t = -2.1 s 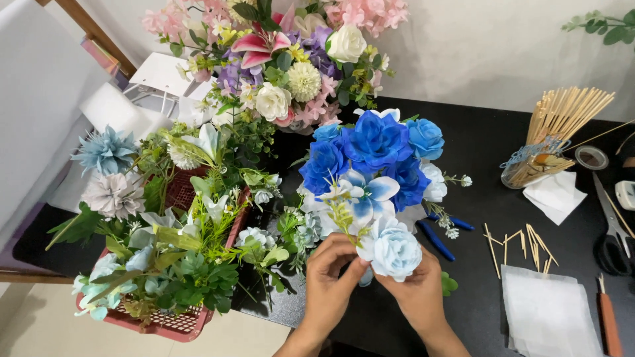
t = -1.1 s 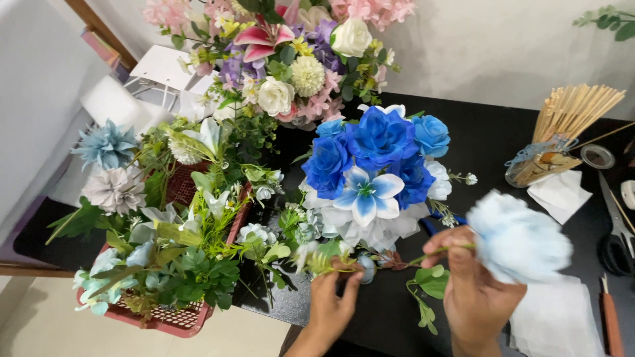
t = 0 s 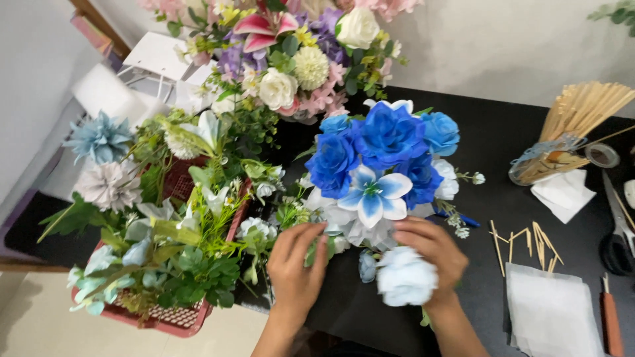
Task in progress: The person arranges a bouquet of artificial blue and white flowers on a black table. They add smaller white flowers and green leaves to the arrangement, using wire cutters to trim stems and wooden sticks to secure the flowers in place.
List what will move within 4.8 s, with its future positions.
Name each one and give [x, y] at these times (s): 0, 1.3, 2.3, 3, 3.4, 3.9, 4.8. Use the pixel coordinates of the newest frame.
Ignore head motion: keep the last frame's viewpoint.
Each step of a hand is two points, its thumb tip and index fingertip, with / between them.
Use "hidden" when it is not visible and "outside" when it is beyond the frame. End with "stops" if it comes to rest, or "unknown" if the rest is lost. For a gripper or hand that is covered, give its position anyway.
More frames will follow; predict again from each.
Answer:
pale blue rose stem: [406, 277] [405, 234] [434, 199] [416, 212] [417, 204] [412, 197] [408, 203]
blue and white bouquet: [382, 164] [387, 163] [385, 142] [381, 158] [379, 153] stops
left hand: [324, 236]/[324, 223] [376, 232]/[378, 219] [383, 194]/[382, 192] [370, 212]/[378, 209] [368, 210]/[381, 203] [374, 206]/[386, 199] [369, 204]/[385, 197]
right hand: [413, 251]/[396, 236] [387, 215]/[391, 208] [410, 196]/[412, 197] [400, 206]/[404, 207] [400, 205]/[402, 207] [399, 199]/[404, 202] [394, 200]/[395, 209]

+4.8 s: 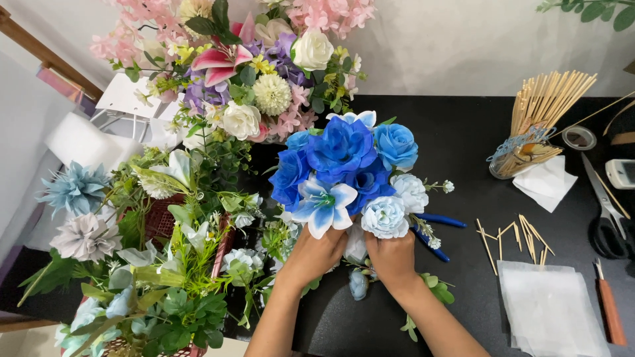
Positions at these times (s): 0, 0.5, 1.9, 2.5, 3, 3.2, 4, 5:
blue and white bouquet: [342, 171] [343, 169] [348, 174] [339, 169] [341, 170] [342, 174] [356, 178] [351, 174]
left hand: [342, 225]/[357, 216] [348, 225]/[359, 218] [345, 227]/[342, 242] [345, 224]/[345, 232] [343, 226]/[343, 236] [341, 229]/[341, 240] [346, 236]/[341, 242] [334, 228]/[312, 189]
right hand: [370, 216]/[373, 224] [374, 214]/[376, 225] [382, 214]/[381, 223] [374, 212]/[376, 206] [371, 210]/[372, 217] [371, 215]/[373, 222] [380, 239]/[411, 220] [416, 205]/[412, 187]

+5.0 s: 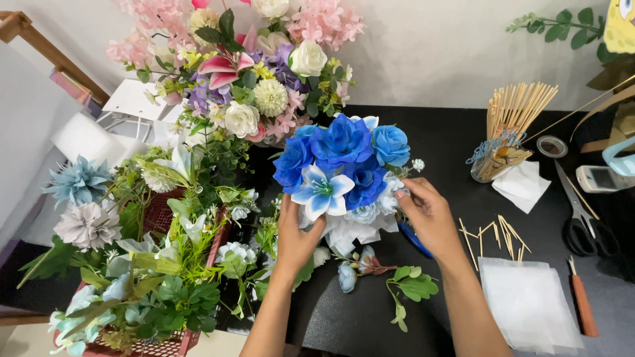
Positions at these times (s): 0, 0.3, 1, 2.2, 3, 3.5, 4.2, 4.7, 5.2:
white rose stem with buds and leaves: [320, 256] [320, 256] [320, 256] [315, 259] [311, 270] [298, 275] [251, 255] [262, 243] [268, 253]
left hand: [323, 216]/[304, 180] [317, 215]/[311, 184] [317, 221]/[319, 208] [210, 250]/[217, 240] [303, 276]/[301, 265] [323, 270]/[313, 256] [277, 256]/[286, 256] [286, 257]/[300, 261] [292, 261]/[301, 262]
right hand: [398, 194]/[395, 180] [388, 186]/[385, 178] [419, 193]/[438, 160] [318, 269]/[311, 244] [322, 269]/[316, 249] [328, 282]/[323, 272] [310, 276]/[304, 259] [319, 278]/[313, 268] [321, 274]/[313, 264]

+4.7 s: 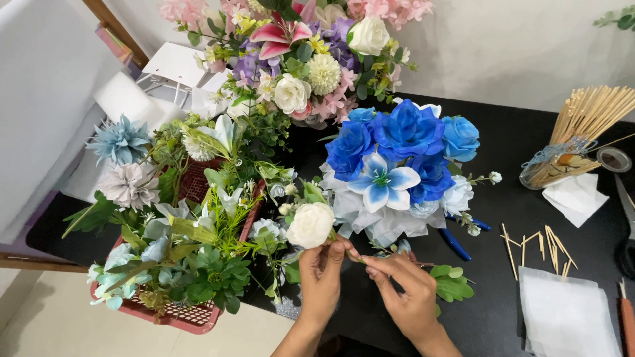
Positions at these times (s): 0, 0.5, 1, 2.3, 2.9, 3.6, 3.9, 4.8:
white rose stem with buds and leaves: [311, 225] [316, 236] [323, 230] [321, 233] [348, 249] [347, 276] [338, 265] [330, 233]
left hand: [341, 242]/[352, 248] [346, 247]/[352, 250] [344, 241]/[350, 238] [324, 258]/[328, 250] [311, 231]/[308, 219] [287, 216]/[291, 213] [190, 237]/[186, 231] [140, 257]/[140, 252]
right hand: [369, 268]/[363, 258] [372, 265]/[366, 254] [370, 259]/[364, 248] [329, 268]/[326, 255] [362, 275]/[356, 275] [359, 291]/[353, 275] [352, 285]/[347, 287] [339, 259]/[340, 247]

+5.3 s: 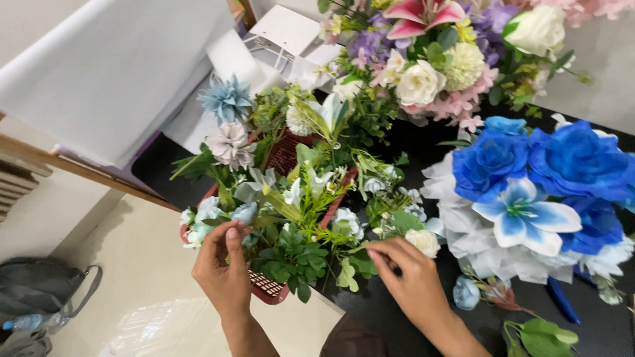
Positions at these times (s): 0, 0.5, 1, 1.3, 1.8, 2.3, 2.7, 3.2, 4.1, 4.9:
white lily sprig with feathery greenery: [319, 181] [315, 182] [347, 187] [364, 183] [398, 187] [377, 189] [369, 196] [369, 196] [369, 196] hidden
pale blue mini rose cluster: [206, 209] [206, 209] [206, 209] [206, 209] [206, 209] [206, 209] [206, 209] [206, 209] [203, 226] [311, 184]
left hand: [231, 230]/[237, 225] [190, 236]/[194, 230] [184, 230]/[189, 219] [171, 252]/[170, 241] [276, 230]/[268, 209] [229, 256]/[237, 252] [207, 286]/[228, 282] [175, 245]/[151, 232] [231, 253]/[230, 261] [232, 234]/[231, 222]
right hand: [371, 256]/[364, 246] [313, 188]/[314, 165] [352, 209]/[348, 202] [368, 203]/[369, 197] [399, 209]/[413, 196] [394, 201]/[388, 192] [410, 202]/[387, 190] [337, 283]/[320, 285] [206, 231]/[210, 223] [321, 190]/[324, 189]

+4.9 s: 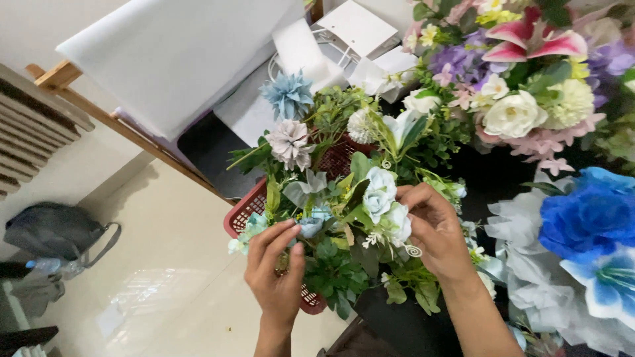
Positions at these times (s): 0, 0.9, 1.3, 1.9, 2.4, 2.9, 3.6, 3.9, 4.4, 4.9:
pale blue mini rose cluster: [383, 203] [509, 268] [484, 251] [464, 230] [459, 269] [465, 245] [458, 251] [447, 241] [485, 259] [423, 222]
dark green leaf sprig: hidden [560, 345] [520, 321] [535, 298] [525, 353] [540, 317] [533, 333] [517, 310] outside outside
left hand: [298, 241]/[298, 229] [516, 341]/[487, 337] [481, 312]/[475, 302] [470, 292]/[467, 292] [472, 305]/[467, 274] [473, 292]/[469, 278] [477, 296]/[457, 260] [472, 298]/[434, 257] [507, 320]/[495, 315] [465, 283]/[458, 282]
right hand: [403, 215]/[403, 214] [533, 330]/[531, 308] [515, 324]/[525, 303] [487, 297]/[487, 292] [508, 329]/[509, 314] [497, 302]/[502, 296] [485, 304]/[496, 313] [486, 308]/[496, 299] [510, 332]/[522, 341] [508, 342]/[508, 345]

